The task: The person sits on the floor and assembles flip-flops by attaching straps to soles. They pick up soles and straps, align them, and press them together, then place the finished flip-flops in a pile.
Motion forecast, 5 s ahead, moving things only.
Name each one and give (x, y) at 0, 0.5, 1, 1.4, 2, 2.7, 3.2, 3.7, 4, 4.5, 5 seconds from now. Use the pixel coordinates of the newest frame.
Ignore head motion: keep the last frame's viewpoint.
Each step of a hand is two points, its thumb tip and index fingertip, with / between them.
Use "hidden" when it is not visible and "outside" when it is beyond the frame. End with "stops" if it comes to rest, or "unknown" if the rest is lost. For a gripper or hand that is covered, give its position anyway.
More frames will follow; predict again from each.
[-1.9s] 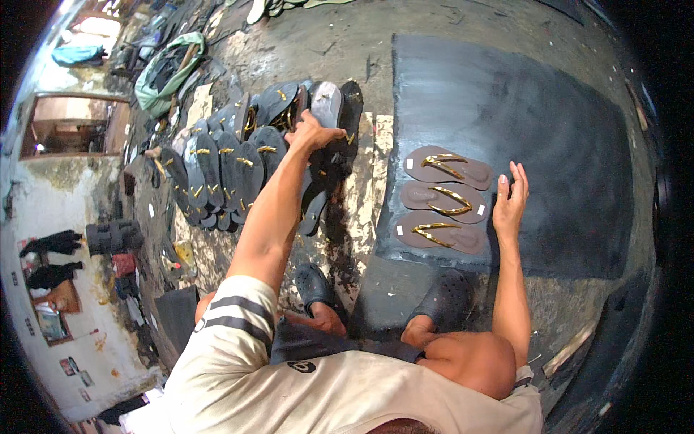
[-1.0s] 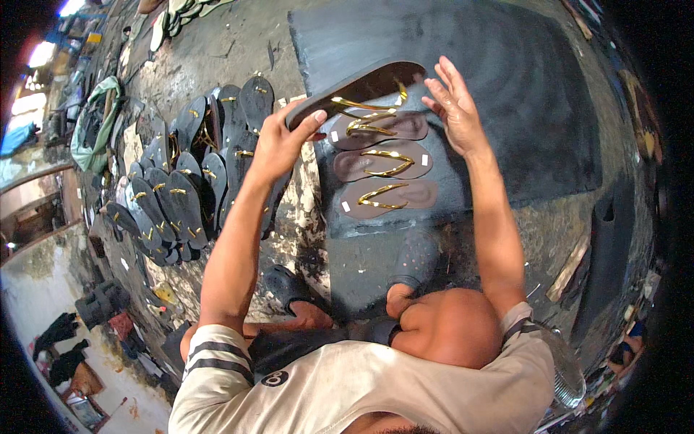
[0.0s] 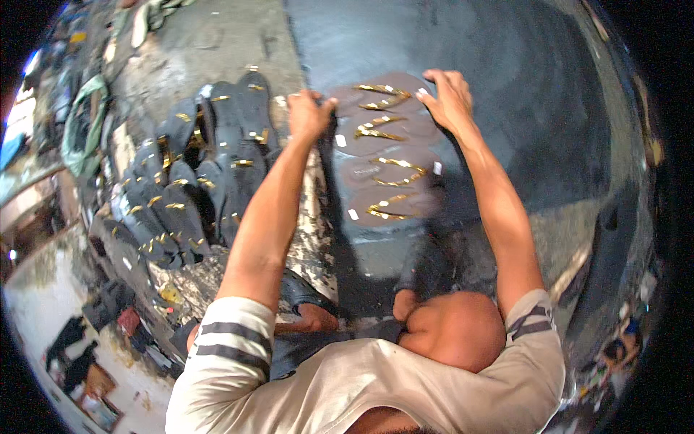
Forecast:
brown flip-flop with gold straps: (253, 109) (276, 55) (380, 163) (349, 174) (339, 168) (290, 147) (375, 81) (370, 59) (372, 66) (363, 63) (372, 62)
left hand: (338, 102)/(317, 94) (270, 68)/(259, 58) (377, 131)/(368, 109) (337, 139)/(338, 123) (338, 176)/(328, 151) (249, 121)/(231, 106) (299, 79)/(314, 86) (333, 70)/(315, 69) (336, 77)/(318, 75) (336, 83)/(322, 62) (228, 155)/(229, 153)
right hand: (427, 96)/(435, 75) (433, 89)/(440, 69) (417, 110)/(408, 90) (448, 99)/(433, 90) (468, 87)/(454, 80) (360, 262)/(358, 249) (428, 68)/(425, 52) (408, 47)/(412, 37) (415, 61)/(421, 46) (401, 60)/(410, 38) (409, 69)/(408, 48)

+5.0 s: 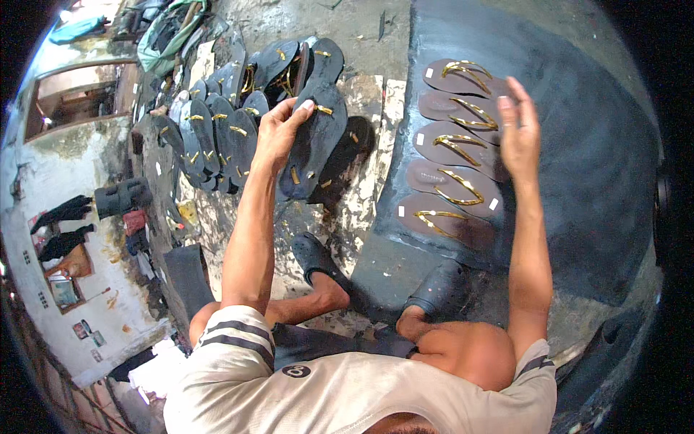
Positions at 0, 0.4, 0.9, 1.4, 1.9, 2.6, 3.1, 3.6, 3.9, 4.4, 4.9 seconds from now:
brown flip-flop with gold straps: (314, 141) (387, 166) (422, 112) (438, 178) (472, 51) stops
brown flip-flop with gold straps: (345, 155) (345, 155) (345, 155) (345, 155) hidden hidden (340, 149) (415, 161) (473, 133) (462, 74) (482, 35)
left hand: (311, 105)/(311, 104) (397, 110)/(404, 108) (406, 57)/(395, 53) (464, 138)/(468, 153) (428, 39)/(415, 36) (434, 53)/(440, 40) (351, 138)/(335, 119) (398, 96)/(408, 89) (415, 145)/(427, 150) (431, 101)/(445, 108) (420, 25)/(416, 18)
right hand: (506, 100)/(510, 82) (447, 123)/(448, 89) (430, 162)/(445, 153) (494, 156)/(490, 132) (512, 60)/(518, 53) (502, 72)/(504, 64) (524, 116)/(528, 104) (440, 112)/(430, 104) (515, 94)/(502, 86) (438, 155)/(450, 112) (529, 47)/(533, 40)

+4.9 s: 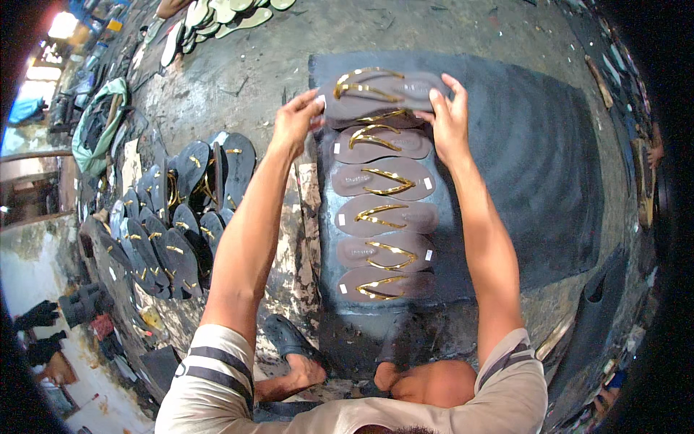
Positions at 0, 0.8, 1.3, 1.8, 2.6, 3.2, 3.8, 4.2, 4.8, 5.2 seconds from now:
brown flip-flop with gold straps: (384, 95) (371, 86) (331, 78) stops
brown flip-flop with gold straps: hidden hidden hidden hidden (248, 243) (421, 297) (423, 279) (422, 279) (417, 285) (417, 285)
left hand: (322, 101)/(317, 91) (334, 96)/(321, 97) (334, 251)/(316, 233) (308, 234)/(306, 232) (254, 272)/(212, 246) (373, 284)/(385, 273) (375, 275)/(364, 270) (375, 274)/(366, 265) (277, 247)/(261, 233) (214, 275)/(200, 283)
right hand: (433, 91)/(438, 78) (413, 89)/(405, 78) (432, 139)/(424, 121) (426, 222)/(428, 204) (400, 217)/(405, 188) (489, 275)/(477, 255) (460, 282)/(467, 265) (457, 277)/(468, 261) (486, 263)/(493, 243) (491, 243)/(493, 224)

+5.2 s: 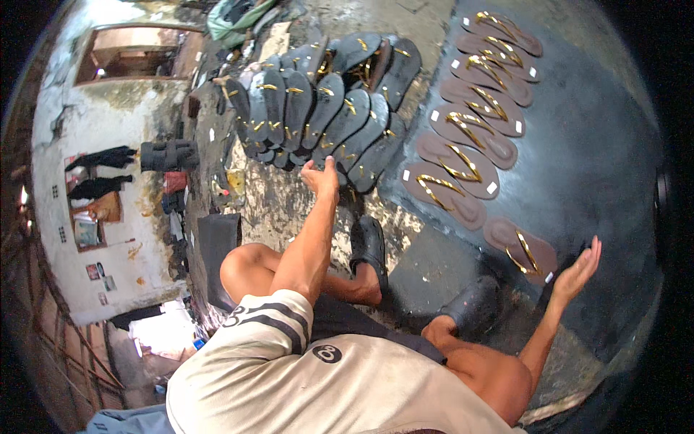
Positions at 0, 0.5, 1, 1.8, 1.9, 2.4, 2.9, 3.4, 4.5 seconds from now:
brown flip-flop with gold straps: hidden hidden (356, 52) (474, 61) (528, 144) (522, 200) (551, 168) (543, 213) (530, 212)
left hand: (324, 158)/(305, 162) (278, 97)/(248, 88) (358, 65)/(344, 28) (479, 93)/(442, 25) (525, 172)/(511, 96) (535, 157)/(539, 147) (532, 186)/(538, 189) (505, 190)/(502, 181) (452, 97)/(441, 79)
right hand: (587, 250)/(594, 236) (593, 266)/(602, 258) (592, 272)/(603, 265) (576, 190)/(581, 169) (558, 176)/(561, 154) (568, 197)/(573, 177) (517, 234)/(550, 200) (574, 240)/(585, 227) (573, 222)/(591, 211)

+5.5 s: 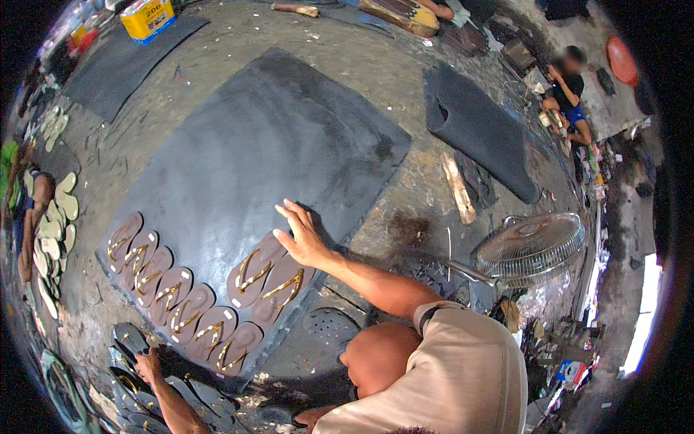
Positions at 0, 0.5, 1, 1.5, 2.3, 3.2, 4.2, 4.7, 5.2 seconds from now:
brown flip-flop with gold straps: (132, 344) (134, 341) (153, 341) (197, 279) (246, 285) (236, 251) (228, 258) stops
left hand: (150, 352)/(136, 357) (149, 349)/(145, 357) (152, 336)/(156, 331) (211, 299)/(196, 290) (220, 303)/(245, 298) (216, 285)/(210, 287) (171, 406)/(164, 414) outside outside
right hand: (279, 234)/(282, 208) (283, 233)/(286, 208) (260, 243)/(257, 228) (228, 288)/(230, 278) (261, 227)/(250, 210) (265, 225)/(261, 210) (275, 205)/(271, 194) (279, 195)/(275, 184) (201, 197)/(191, 185)

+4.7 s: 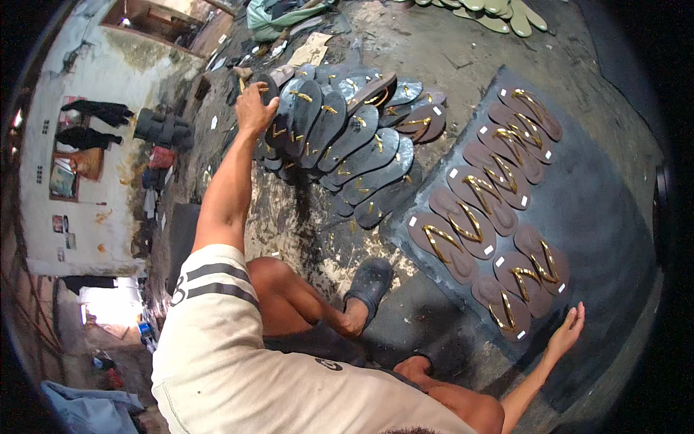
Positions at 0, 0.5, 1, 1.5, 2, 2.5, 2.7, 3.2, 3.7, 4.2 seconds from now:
brown flip-flop with gold straps: hidden hidden hidden hidden (214, 126) (573, 142) (593, 206) (550, 230) stops
left hand: (277, 100)/(263, 86) (255, 118)/(242, 118) (253, 147)/(243, 150) (251, 156)/(248, 156) (221, 134)/(223, 137) (570, 149)/(568, 158) (567, 187)/(562, 171) (529, 205)/(521, 204) (529, 213)/(533, 197) (532, 196)/(534, 173)
right hand: (575, 309)/(581, 301) (606, 258)/(612, 242) (547, 118)/(541, 99) (534, 136)/(530, 115) (563, 170)/(564, 143) (568, 189)/(593, 162) (617, 243)/(621, 235) (574, 252)/(581, 245) (571, 247)/(583, 239) (572, 238)/(586, 229)

